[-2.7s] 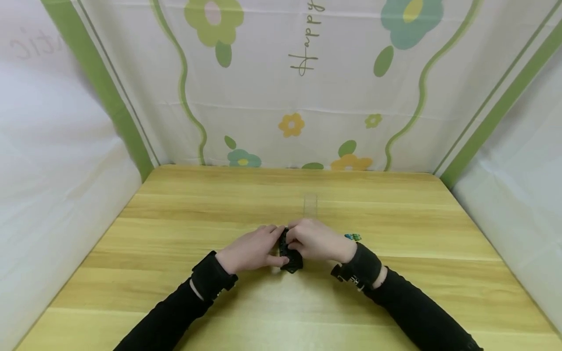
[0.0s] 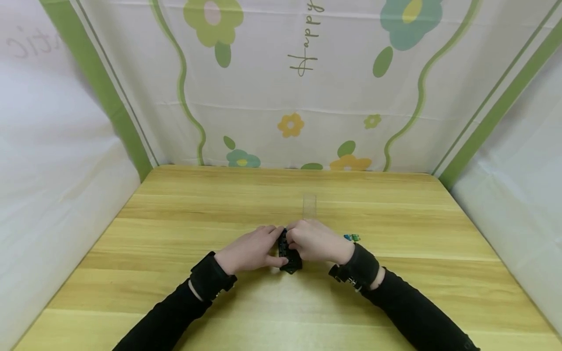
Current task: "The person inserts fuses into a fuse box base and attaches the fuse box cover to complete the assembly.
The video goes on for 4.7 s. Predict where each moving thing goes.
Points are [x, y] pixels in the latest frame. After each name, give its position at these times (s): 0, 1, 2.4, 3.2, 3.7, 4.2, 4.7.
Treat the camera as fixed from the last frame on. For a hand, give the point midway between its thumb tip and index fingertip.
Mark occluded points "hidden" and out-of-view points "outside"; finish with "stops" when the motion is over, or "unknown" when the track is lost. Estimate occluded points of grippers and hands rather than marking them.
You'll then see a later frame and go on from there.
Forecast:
right hand: [295, 249] [294, 251] [336, 231] [355, 239] stops

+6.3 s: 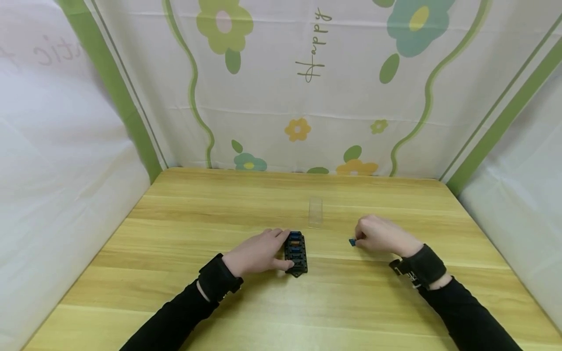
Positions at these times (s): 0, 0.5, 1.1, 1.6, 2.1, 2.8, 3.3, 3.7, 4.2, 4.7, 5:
right hand: [361, 246] [362, 243] [363, 240] [359, 238] [359, 239] [356, 236] [354, 233] [353, 231] [351, 231] [349, 232] [347, 233]

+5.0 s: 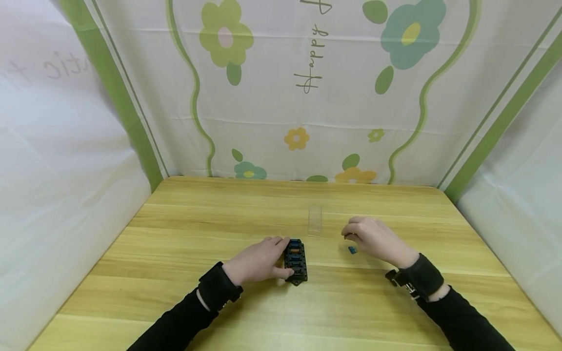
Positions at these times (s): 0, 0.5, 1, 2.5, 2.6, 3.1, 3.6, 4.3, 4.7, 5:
small green blade fuse: [345, 237] [343, 239] [337, 242] [306, 249] [304, 249] [295, 254] [293, 256] hidden hidden hidden
right hand: [346, 239] [343, 241] [338, 245] [308, 252] [306, 253] [298, 259] [294, 264] stops

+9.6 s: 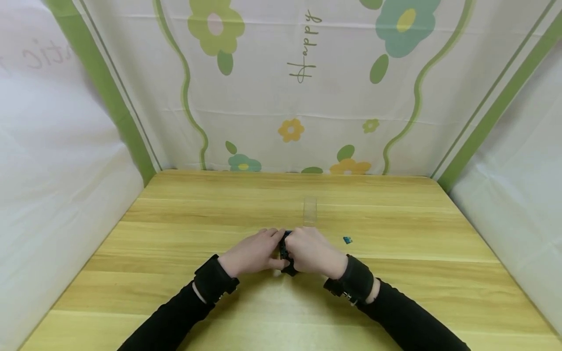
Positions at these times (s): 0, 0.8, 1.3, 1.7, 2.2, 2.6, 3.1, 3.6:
right hand: [296, 255] [297, 253] [297, 254] [296, 253] [294, 255] [293, 258] [305, 241] [324, 232]

